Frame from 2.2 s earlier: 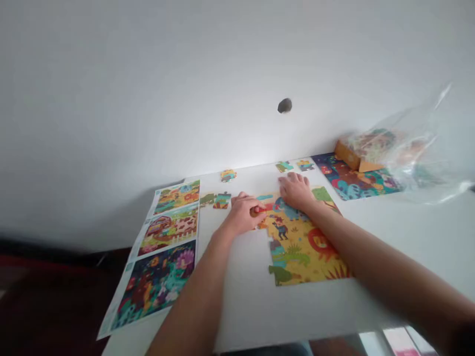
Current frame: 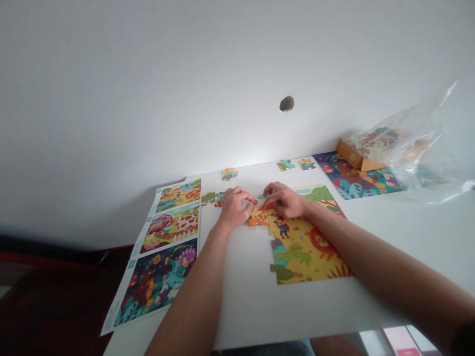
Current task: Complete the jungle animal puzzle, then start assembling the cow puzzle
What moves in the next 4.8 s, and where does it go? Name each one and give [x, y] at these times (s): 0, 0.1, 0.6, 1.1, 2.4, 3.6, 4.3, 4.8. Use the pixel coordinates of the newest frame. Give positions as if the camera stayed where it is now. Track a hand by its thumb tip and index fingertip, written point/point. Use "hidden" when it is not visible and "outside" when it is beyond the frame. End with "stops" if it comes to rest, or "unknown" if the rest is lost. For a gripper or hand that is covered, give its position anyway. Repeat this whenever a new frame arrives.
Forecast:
yellow, teal and grey puzzle piece: [307, 164] [307, 164] [307, 164] [307, 164] [307, 164] [307, 164] [307, 164] [294, 173]
green foliage puzzle piece: [209, 198] [209, 198] [209, 198] [209, 198] [209, 198] [224, 187] [232, 184] [231, 185]
teal and red puzzle piece: [220, 199] [220, 199] [220, 199] [220, 199] [223, 198] [237, 192] [243, 193] [241, 191]
left hand: [251, 204]/[254, 205] [251, 206]/[254, 207] [258, 211]/[256, 202] [263, 220]/[259, 205] [240, 199]/[237, 191] [237, 196]/[230, 191] [246, 199]/[246, 191] [238, 198]/[241, 194]
right hand: [280, 208]/[264, 210] [280, 208]/[264, 210] [280, 208]/[260, 203] [279, 208]/[262, 205] [278, 210]/[263, 209] [280, 187]/[278, 177] [280, 183]/[286, 172] [287, 180]/[290, 175]

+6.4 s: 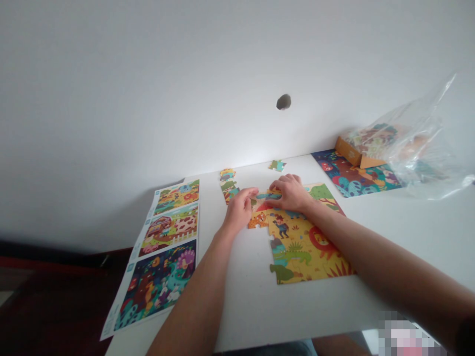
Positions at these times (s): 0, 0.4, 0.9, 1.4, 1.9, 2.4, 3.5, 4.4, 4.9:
yellow, teal and grey puzzle piece: [275, 190] [263, 214] [261, 232] [262, 240] stops
left hand: [248, 200]/[259, 191] [246, 203]/[260, 196] [246, 203]/[261, 198] [248, 202]/[263, 200] [248, 203]/[263, 200] [248, 203]/[263, 200] [248, 204]/[262, 200] [253, 211]/[260, 215] [252, 220]/[262, 225]
right hand: [267, 201]/[272, 191] [271, 204]/[265, 203] [262, 226]/[258, 223] [260, 233]/[256, 230] [261, 230]/[255, 229] [263, 227]/[259, 228] [263, 222]/[260, 226] [274, 220]/[265, 221] [276, 217]/[269, 220]

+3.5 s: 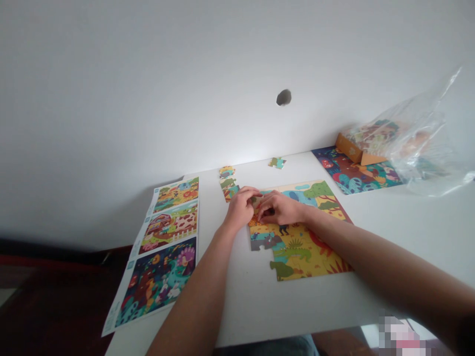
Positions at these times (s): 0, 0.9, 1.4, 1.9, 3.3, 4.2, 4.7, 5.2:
yellow, teal and grey puzzle piece: [263, 238] [263, 237] [262, 237] [263, 237] [263, 238] [264, 229] stops
left hand: [247, 201]/[262, 198] [253, 209]/[260, 213] [252, 218]/[261, 222] [257, 218]/[261, 221] [255, 203]/[251, 212] [256, 203]/[263, 196] stops
right hand: [263, 220]/[259, 223] [274, 217]/[265, 219] [276, 214]/[269, 217] [274, 214]/[267, 219] [270, 222]/[266, 219] [284, 209]/[270, 211] [265, 239]/[268, 221] [257, 242]/[258, 218]

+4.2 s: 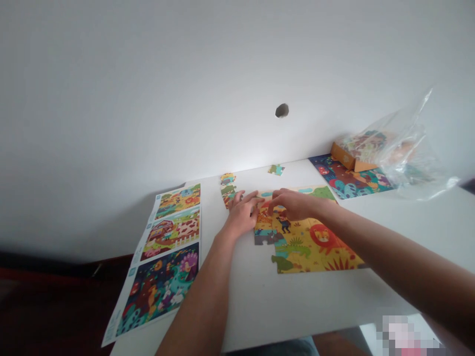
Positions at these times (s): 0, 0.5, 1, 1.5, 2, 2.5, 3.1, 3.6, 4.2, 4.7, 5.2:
left hand: [258, 208]/[265, 201] [257, 206]/[264, 201] [258, 206]/[263, 202] [257, 206]/[263, 202] [252, 206]/[262, 202] [251, 206]/[262, 202] [249, 207]/[261, 202] [249, 207]/[261, 202] [248, 207]/[261, 202] [257, 209]/[262, 202] [261, 218]/[264, 202]
right hand: [284, 214]/[272, 216] [267, 243]/[270, 225] [259, 246]/[260, 222] [260, 244]/[262, 224] [259, 242]/[260, 224] [257, 242]/[256, 222] [266, 244]/[260, 224] [270, 244]/[261, 226] [273, 246]/[264, 231] [275, 223]/[273, 221] [276, 226]/[271, 217]

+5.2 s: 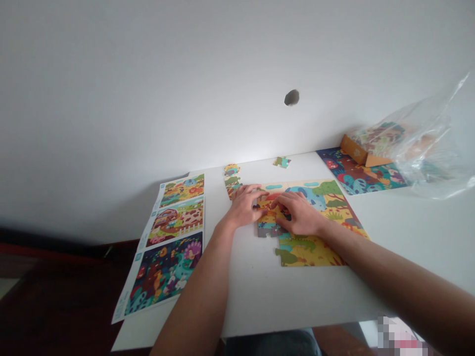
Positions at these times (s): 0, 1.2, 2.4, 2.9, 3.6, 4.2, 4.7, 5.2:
yellow, teal and grey puzzle piece: [268, 225] [268, 225] [264, 213] [257, 221] [256, 225] [257, 228] [259, 230] [260, 231]
left hand: [264, 210]/[268, 194] [263, 212]/[268, 194] [251, 198]/[264, 192] [250, 198]/[264, 193] [251, 200]/[265, 194] stops
right hand: [279, 219]/[275, 210] [277, 213]/[279, 211] [264, 218]/[259, 216] [264, 231]/[264, 217] [262, 236]/[268, 225] [264, 238]/[270, 227] [265, 242]/[273, 230] [272, 237]/[267, 233]

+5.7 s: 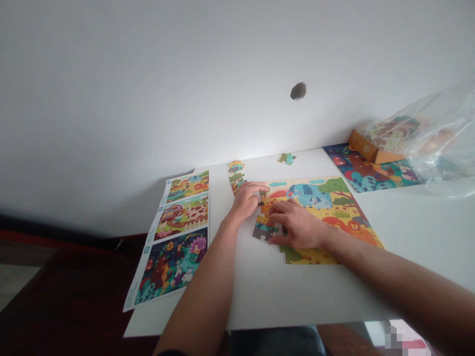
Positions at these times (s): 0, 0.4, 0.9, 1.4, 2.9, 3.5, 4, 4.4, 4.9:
yellow, teal and grey puzzle piece: [264, 228] [264, 230] [262, 236] [262, 235] [253, 229] stops
teal and red puzzle piece: [237, 187] [237, 187] [237, 187] [243, 188] [245, 186] stops
yellow and blue puzzle piece: [236, 166] [236, 166] [236, 166] [236, 166] [236, 166] [223, 163] [217, 163] stops
orange and yellow patterned puzzle piece: hidden hidden hidden hidden hidden [232, 167] [234, 166] [243, 170] [258, 176]
left hand: [253, 198]/[269, 191] [253, 198]/[269, 191] [252, 197]/[268, 190] [240, 193]/[251, 187] [244, 176]/[237, 170] [226, 170]/[219, 165] [240, 171]/[229, 168] unknown
right hand: [270, 242]/[271, 229] [270, 243]/[269, 230] [270, 249]/[266, 235] [272, 230]/[275, 222] [265, 237]/[259, 227] [267, 235]/[261, 226] [286, 194]/[285, 202] [288, 193]/[287, 202] [283, 194]/[282, 183]

